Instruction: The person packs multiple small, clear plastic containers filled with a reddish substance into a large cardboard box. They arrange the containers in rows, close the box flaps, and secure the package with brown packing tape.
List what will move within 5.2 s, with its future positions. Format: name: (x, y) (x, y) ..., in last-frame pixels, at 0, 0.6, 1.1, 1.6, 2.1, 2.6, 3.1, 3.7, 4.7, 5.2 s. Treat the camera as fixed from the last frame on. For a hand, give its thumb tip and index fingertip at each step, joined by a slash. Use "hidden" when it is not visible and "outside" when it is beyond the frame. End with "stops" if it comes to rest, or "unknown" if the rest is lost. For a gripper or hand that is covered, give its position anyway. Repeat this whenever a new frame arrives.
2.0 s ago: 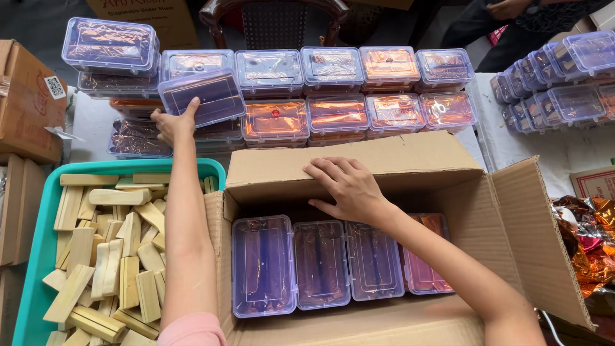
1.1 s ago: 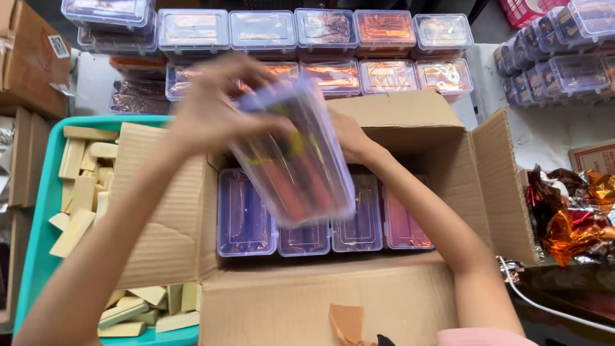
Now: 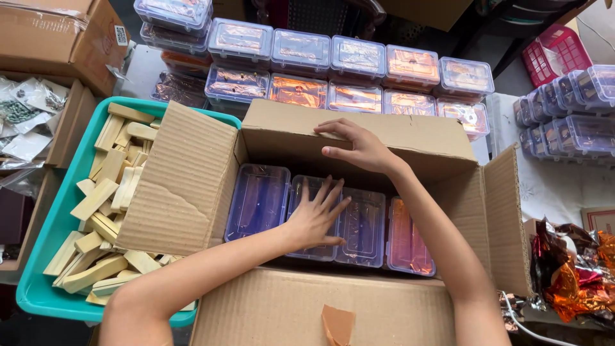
clear plastic container with purple contents: (173, 10) (173, 10) (173, 10) (179, 13) (176, 26) (194, 16) (342, 105) (381, 226) (368, 229) (374, 233)
left hand: (344, 241)/(348, 199) (224, 35)/(204, 16) (214, 58)/(198, 21) (220, 40)/(194, 20) (189, 44)/(188, 51) (191, 25)/(192, 33) (303, 126)/(304, 100) (327, 203)/(326, 186) (296, 187)/(284, 170) (288, 56)/(285, 56)
right hand: (324, 152)/(317, 131) (324, 155)/(319, 129) (320, 162)/(316, 127) (319, 163)/(319, 125) (319, 161)/(320, 125) (317, 157)/(320, 126) (409, 99)/(364, 94) (390, 198)/(385, 180) (385, 205)/(391, 195) (358, 159)/(364, 128)

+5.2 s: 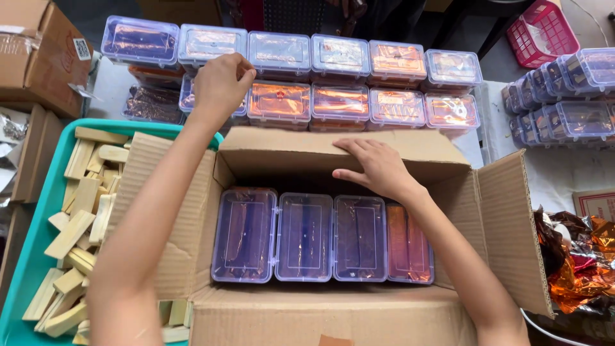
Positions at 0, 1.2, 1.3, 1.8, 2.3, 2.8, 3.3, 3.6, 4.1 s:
clear plastic container with purple contents: (279, 52) (285, 78) (284, 78) (286, 78) (287, 86) (313, 71) (393, 154) (413, 229) (415, 242)
left hand: (253, 70)/(250, 70) (286, 94)/(262, 52) (283, 97)/(255, 56) (289, 106)/(270, 57) (279, 116)/(273, 61) (300, 108)/(310, 49) (392, 209)/(353, 145) (369, 242)/(368, 202) (345, 258)/(347, 205)
right hand: (336, 173)/(339, 139) (338, 175)/(342, 136) (339, 175)/(341, 136) (340, 176)/(343, 137) (342, 178)/(345, 137) (339, 174)/(348, 137) (421, 140)/(419, 108) (427, 199)/(410, 176) (429, 213)/(421, 199)

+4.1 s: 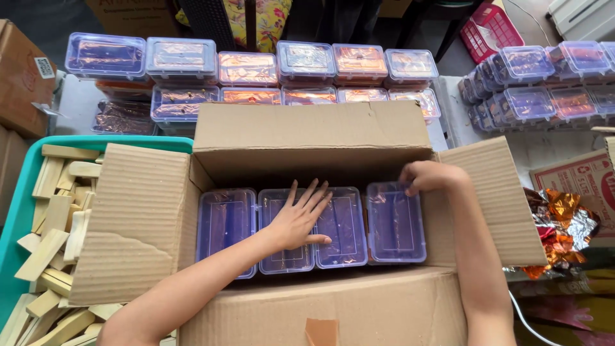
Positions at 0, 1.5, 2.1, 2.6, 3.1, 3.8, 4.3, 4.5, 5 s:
clear plastic container with purple contents: (395, 222) (411, 219) stops
clear plastic container with purple contents: (306, 60) (306, 60) (306, 60) (305, 55) (298, 55) (309, 60) (309, 57) (308, 61) (352, 93)
left hand: (330, 243)/(328, 192) (291, 106)/(280, 104) (291, 93)/(306, 57) (301, 91)/(295, 60) (298, 70)/(269, 70) (299, 66)/(265, 77) (302, 69)/(276, 51) (298, 61)/(276, 44) (313, 70)/(315, 73)
right hand: (405, 194)/(397, 182) (336, 134)/(336, 133) (336, 131)/(336, 133) (336, 132)/(337, 133) (332, 131)/(334, 132) (334, 132)/(336, 133) (335, 132)/(337, 133) (336, 126)/(343, 115) (380, 95)/(375, 95)

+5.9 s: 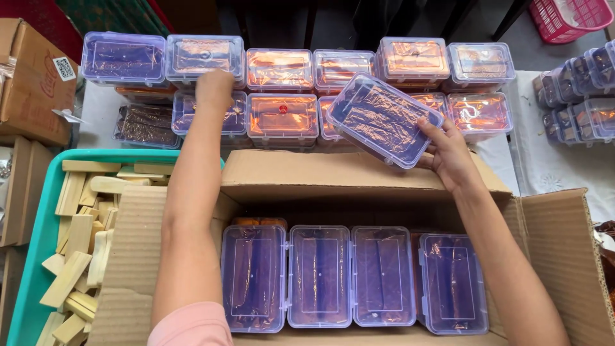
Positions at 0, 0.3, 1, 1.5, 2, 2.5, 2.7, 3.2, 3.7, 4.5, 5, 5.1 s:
clear plastic container with purple contents: (386, 121) (384, 122) (386, 121) (385, 117) (379, 115) (392, 113) (412, 101) (424, 233) (469, 273) (473, 292) stops
left hand: (229, 102)/(228, 92) (222, 93)/(225, 91) (174, 110)/(147, 105) (180, 101)/(158, 92) (152, 85)/(118, 68) (350, 124)/(345, 75) (365, 173)/(339, 135) (384, 197)/(381, 174) (462, 296)/(444, 227) (359, 150)/(363, 132) (276, 128)/(263, 125) (241, 111)/(233, 100)
right hand: (424, 120)/(419, 115) (422, 121)/(419, 115) (423, 119)/(421, 114) (421, 116)/(420, 110) (415, 114)/(415, 108) (426, 118)/(429, 110) (449, 116)/(456, 108) (513, 176)/(477, 166) (472, 187)/(471, 179) (383, 153)/(390, 150) (378, 173)/(384, 171) (377, 170)/(384, 167)

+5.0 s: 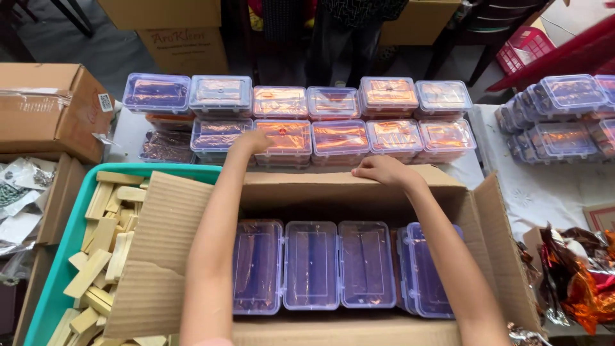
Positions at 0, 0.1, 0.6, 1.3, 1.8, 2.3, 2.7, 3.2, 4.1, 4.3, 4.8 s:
clear plastic container with purple contents: (221, 92) (221, 92) (221, 92) (231, 105) (240, 104) (282, 81) (295, 226) (255, 265) (253, 276) stops
left hand: (272, 144)/(262, 143) (244, 132)/(238, 123) (253, 120)/(242, 89) (242, 121)/(204, 114) (247, 113)/(240, 120) (266, 96)/(266, 107) (271, 258)/(276, 252) (258, 266)/(248, 238) (256, 235)/(246, 201) (258, 163)/(243, 137) (324, 201)/(314, 184)
right hand: (355, 173)/(361, 174) (354, 170)/(361, 170) (352, 168)/(360, 170) (351, 168)/(359, 168) (355, 168)/(362, 168) (359, 151)/(360, 151) (322, 199)/(311, 174) (277, 264)/(277, 227) (300, 211)/(299, 189) (331, 181)/(331, 179) (346, 147)/(338, 151)

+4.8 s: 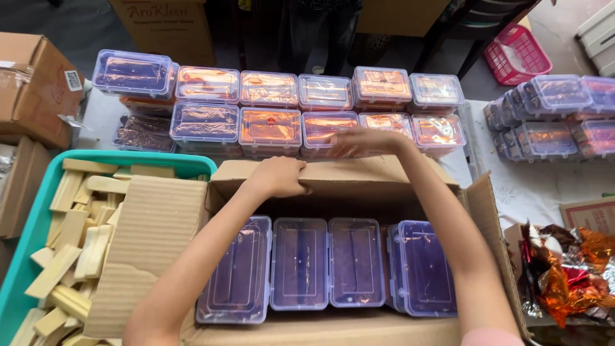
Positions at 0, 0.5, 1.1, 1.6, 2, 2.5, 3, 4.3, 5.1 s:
clear plastic container with orange contents: (382, 85) (382, 85) (378, 98) (374, 88) (355, 108) (360, 116) (358, 108) (349, 105) (353, 83)
left hand: (309, 196)/(299, 177) (304, 189)/(293, 178) (304, 189)/(294, 175) (306, 187)/(293, 171) (305, 185)/(292, 169) (305, 189)/(291, 172) (306, 189)/(295, 169) (307, 185)/(296, 165) (310, 185)/(307, 156)
right hand: (334, 140)/(325, 144) (361, 113)/(369, 81) (355, 123)/(368, 88) (364, 98)/(364, 87) (342, 103)/(352, 100) (378, 161)/(383, 153) (361, 148)/(357, 150) (349, 134)/(364, 85) (370, 129)/(376, 57)

